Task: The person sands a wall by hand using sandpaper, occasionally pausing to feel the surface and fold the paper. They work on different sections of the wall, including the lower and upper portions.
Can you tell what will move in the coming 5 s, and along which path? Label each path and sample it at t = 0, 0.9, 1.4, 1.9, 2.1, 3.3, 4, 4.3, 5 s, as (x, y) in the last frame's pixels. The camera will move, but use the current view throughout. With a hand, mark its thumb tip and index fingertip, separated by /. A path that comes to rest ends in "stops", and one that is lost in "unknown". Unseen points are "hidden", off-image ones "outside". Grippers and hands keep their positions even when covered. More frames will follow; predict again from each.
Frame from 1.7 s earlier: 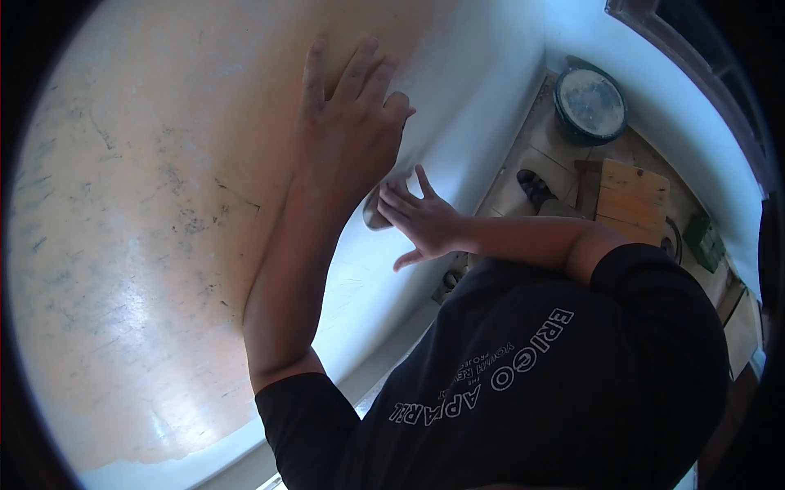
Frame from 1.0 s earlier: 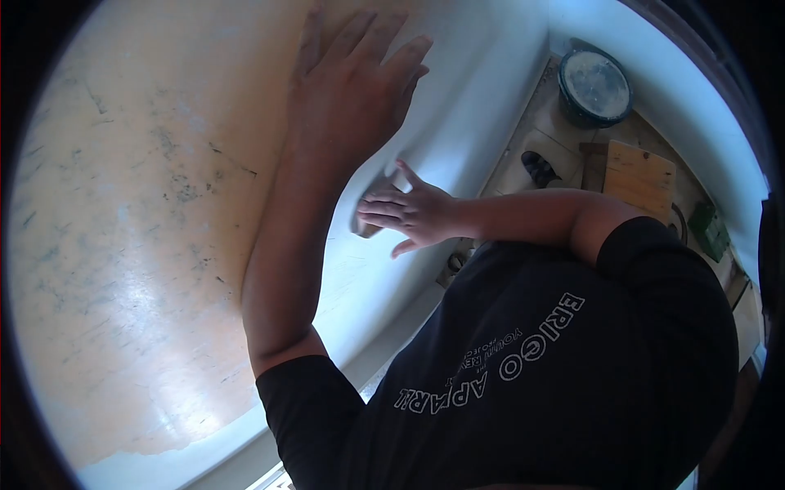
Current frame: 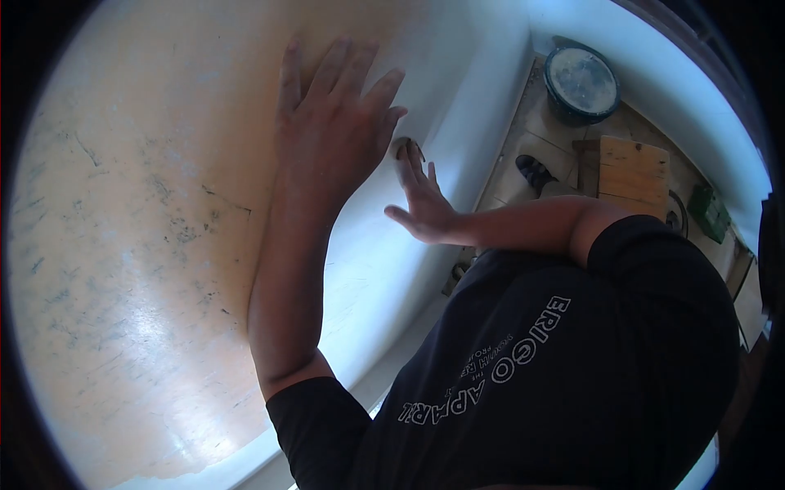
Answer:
folded brown sandpaper: (407, 153) (434, 86) (474, 64) (497, 58) (494, 58) outside outside outside (528, 63)
left hand: (393, 107)/(396, 71) (395, 112)/(400, 74) (401, 113)/(405, 73) (404, 111)/(408, 74) (406, 105)/(406, 70) outside outside (508, 7)/outside (488, 58)/(497, 62)
right hand: (380, 213)/(404, 145) (411, 86)/(436, 84) (466, 52)/(457, 72) (523, 36)/(490, 41) (515, 34)/(492, 41) outside outside outside (556, 28)/(515, 35)

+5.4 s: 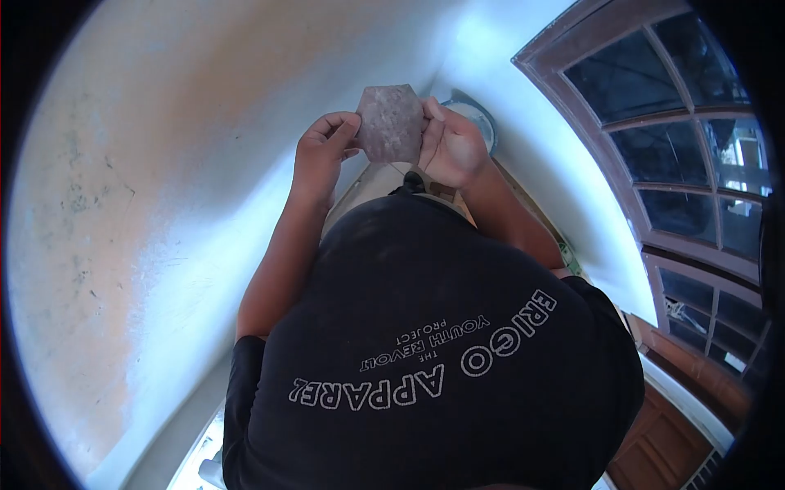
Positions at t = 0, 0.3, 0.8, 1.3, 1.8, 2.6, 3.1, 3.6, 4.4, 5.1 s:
folded brown sandpaper: (391, 124) (381, 127) (384, 122) (400, 102) (402, 96) (387, 130) (304, 185) (189, 278) (164, 221) (189, 312)
left hand: (354, 117)/(359, 119) (343, 121)/(349, 123) (350, 111)/(355, 116) (365, 90)/(370, 94) (374, 97)/(372, 97) (377, 147)/(378, 147) (303, 177)/(306, 173) (190, 268)/(186, 264) (181, 217)/(164, 216) (196, 341)/(181, 319)
right hand: (435, 97)/(398, 100) (428, 99)/(390, 102) (417, 121)/(399, 104) (430, 100)/(421, 92) (424, 87)/(419, 84) (393, 112)/(390, 113) (339, 99)/(316, 107) (236, 146)/(224, 148) (213, 190)/(202, 194) (183, 245)/(177, 245)

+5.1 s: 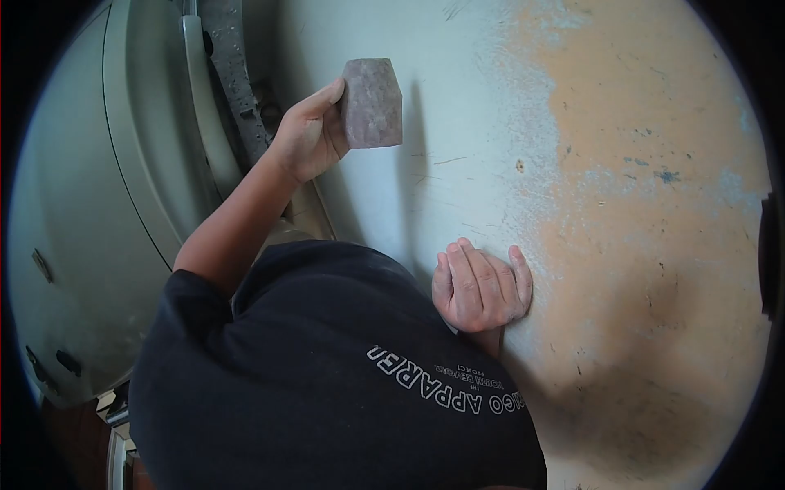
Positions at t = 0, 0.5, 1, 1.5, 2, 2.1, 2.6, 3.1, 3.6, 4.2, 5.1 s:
folded brown sandpaper: (372, 103) (411, 28) (418, 59) (438, 62) outside outside (480, 114) (446, 52) (354, 83) (281, 178) (276, 30)
left hand: (338, 79)/(374, 79) (449, 73)/(436, 25) (445, 77)/(430, 46) (456, 98)/(456, 57) outside outside (479, 141)/(506, 124) (464, 86)/(475, 49) (362, 100)/(360, 74) (245, 164)/(275, 147) (267, 44)/(266, 23)
right hand: (452, 252)/(457, 246) (452, 250)/(454, 240) (455, 248)/(460, 238) (454, 237)/(462, 227) (450, 239)/(461, 235) (451, 241)/(463, 235) (452, 240)/(465, 238) (455, 239)/(469, 238) (448, 232)/(469, 228) (446, 251)/(452, 251) (417, 128)/(436, 109)

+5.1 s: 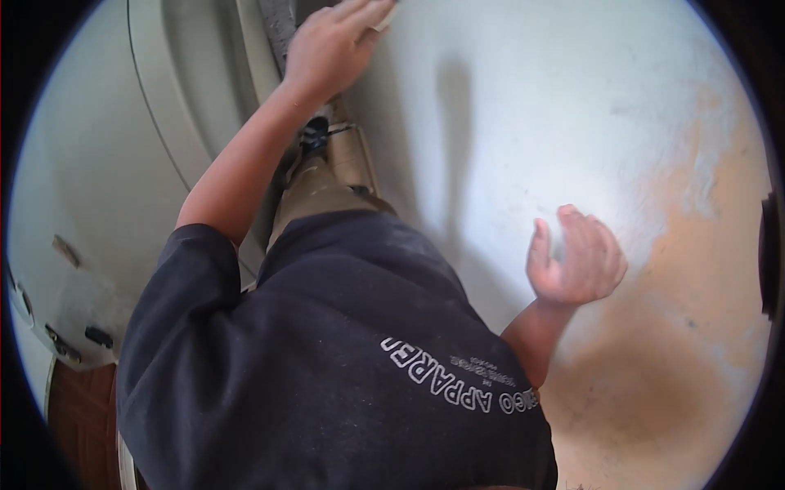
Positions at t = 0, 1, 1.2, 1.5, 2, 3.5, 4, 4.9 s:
folded brown sandpaper: (383, 12) outside outside (498, 18) hidden hidden (662, 58) hidden
left hand: (371, 26)/outside (421, 3)/outside outside (501, 43)/(516, 22) unknown
right hand: (547, 226)/(567, 218) (547, 174)/(580, 159) (549, 164)/(580, 152) (550, 151)/(584, 146) (556, 154)/(587, 151) (569, 149)/(591, 152) (613, 208)/(631, 208) unknown

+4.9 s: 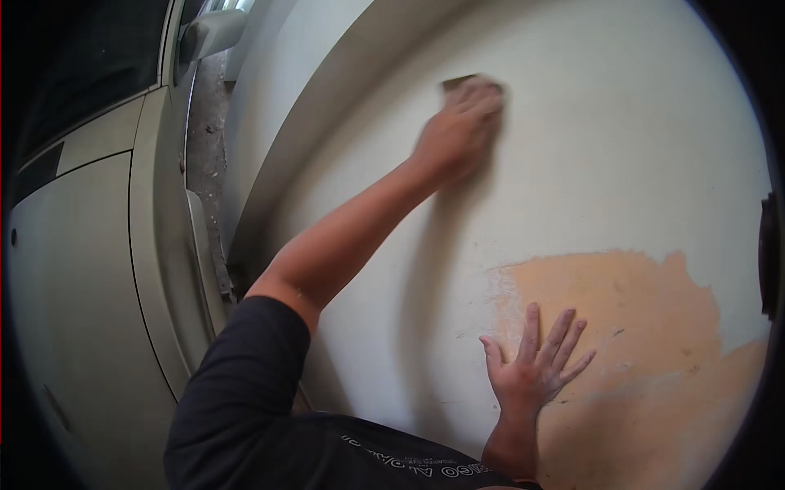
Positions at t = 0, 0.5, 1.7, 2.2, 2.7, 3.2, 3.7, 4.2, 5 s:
folded brown sandpaper: (472, 97) (381, 120) (394, 220) (343, 312) (389, 415) (410, 458) (419, 467) (410, 452) (370, 388)
left hand: (493, 118)/(495, 92) (397, 128)/(391, 112) (398, 237)/(405, 213) (317, 292)/(340, 287) (379, 392)/(388, 386) (415, 438)/(410, 435) (430, 466)/(417, 450) (417, 451)/(414, 436) (384, 378)/(383, 367)
right hand: (489, 336)/(537, 304) (489, 334)/(539, 302) (483, 333)/(532, 300) (490, 348)/(529, 319) (424, 451)/(423, 406) (441, 454)/(424, 444) (435, 460)/(435, 450) (431, 451)/(430, 444) (396, 393)/(393, 380)

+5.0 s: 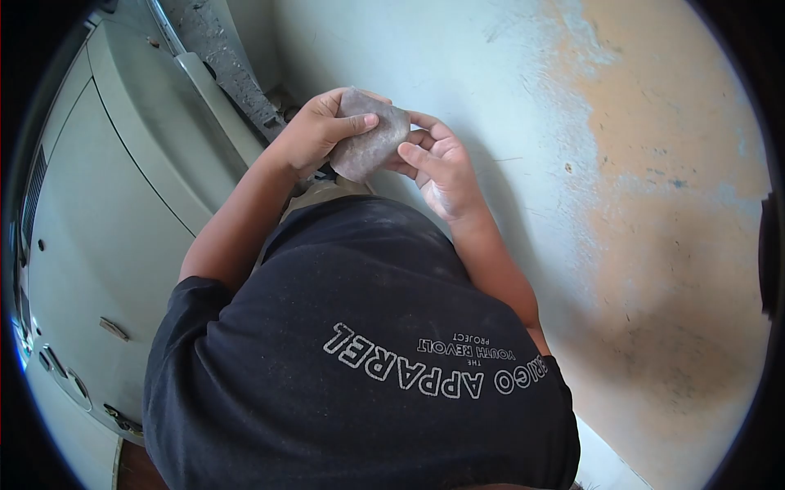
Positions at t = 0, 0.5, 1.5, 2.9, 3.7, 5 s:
folded brown sandpaper: (369, 135) (357, 76) hidden outside hidden outside
left hand: (382, 115)/(388, 105) (356, 75)/(365, 54) unknown
right hand: (407, 138)/(404, 122) (410, 96)/(415, 61) (444, 65)/(455, 41) outside outside outside

